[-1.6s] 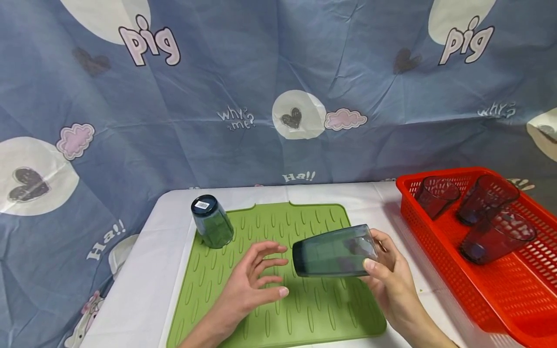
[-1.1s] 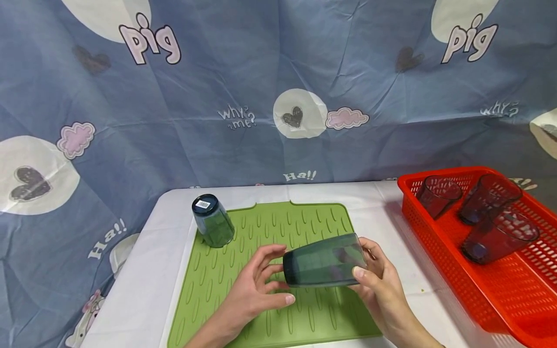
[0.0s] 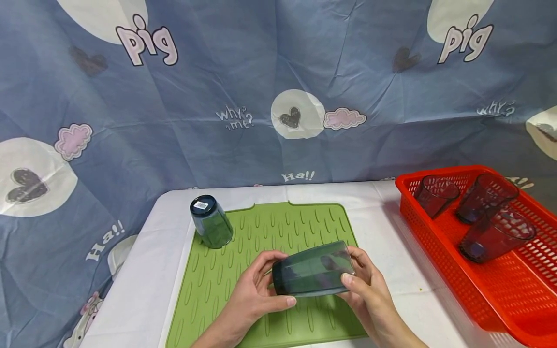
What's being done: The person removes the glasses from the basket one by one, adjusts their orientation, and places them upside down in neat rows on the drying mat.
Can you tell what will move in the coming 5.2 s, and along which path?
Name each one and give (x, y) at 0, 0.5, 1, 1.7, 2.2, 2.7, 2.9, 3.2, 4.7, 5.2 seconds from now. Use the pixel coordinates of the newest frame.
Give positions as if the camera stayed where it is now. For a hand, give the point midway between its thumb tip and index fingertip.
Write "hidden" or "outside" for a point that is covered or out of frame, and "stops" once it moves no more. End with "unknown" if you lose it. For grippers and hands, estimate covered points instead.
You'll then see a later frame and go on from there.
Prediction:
blue-gray translucent glass: (312, 271) (310, 271) (307, 270) (297, 261) (283, 252) (274, 247) (270, 243) (266, 240) (256, 241) (255, 237)
left hand: (284, 274) (282, 277) (277, 275) (268, 265) (257, 257) (250, 251) (246, 247) (242, 243) (235, 239) (239, 233)
right hand: (334, 261) (332, 262) (329, 262) (343, 249) (347, 245) (352, 242) stops

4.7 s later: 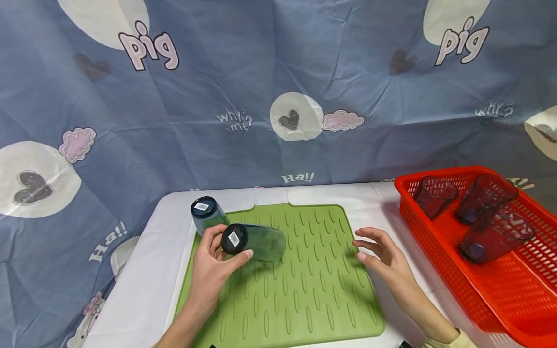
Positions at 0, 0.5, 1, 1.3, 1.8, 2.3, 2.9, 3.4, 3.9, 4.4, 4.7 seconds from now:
blue-gray translucent glass: (255, 242) (255, 237) (255, 231) (257, 229) (258, 225) (261, 221) stops
left hand: (235, 240) (239, 234) (239, 222) (241, 219) (245, 215) (250, 209) (255, 205) stops

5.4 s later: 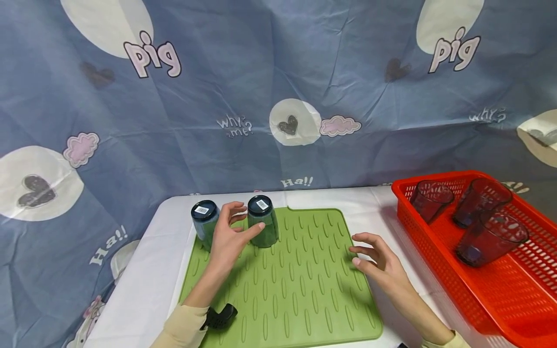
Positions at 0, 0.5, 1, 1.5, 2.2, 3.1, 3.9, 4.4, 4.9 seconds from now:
left hand: (247, 214) (243, 222) (241, 232) (238, 250) (240, 267) (245, 266) (249, 271) (250, 274) (252, 280)

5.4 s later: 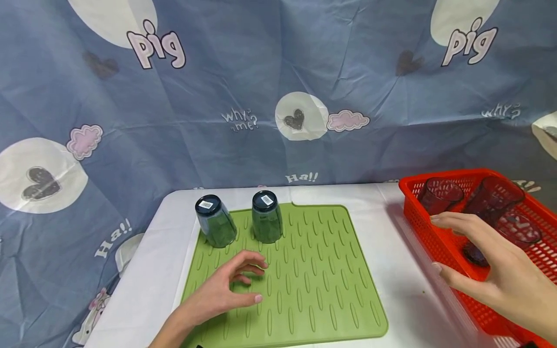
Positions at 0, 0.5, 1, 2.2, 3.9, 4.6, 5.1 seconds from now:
right hand: (427, 248) (451, 226) (473, 213) (504, 194) (491, 211) (493, 219) (490, 219)

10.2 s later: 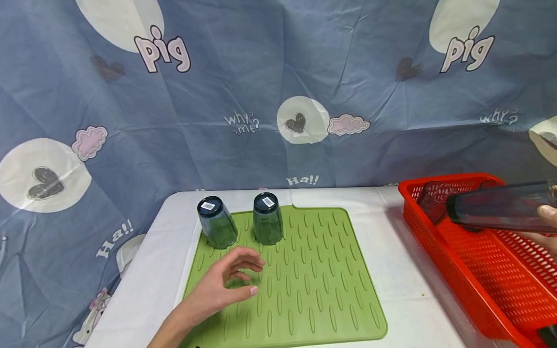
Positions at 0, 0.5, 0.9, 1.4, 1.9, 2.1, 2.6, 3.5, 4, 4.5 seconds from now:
blue-gray translucent glass: hidden hidden (480, 205) (466, 205) (459, 208) (455, 210) (446, 214) (424, 220) (411, 224) (397, 230)

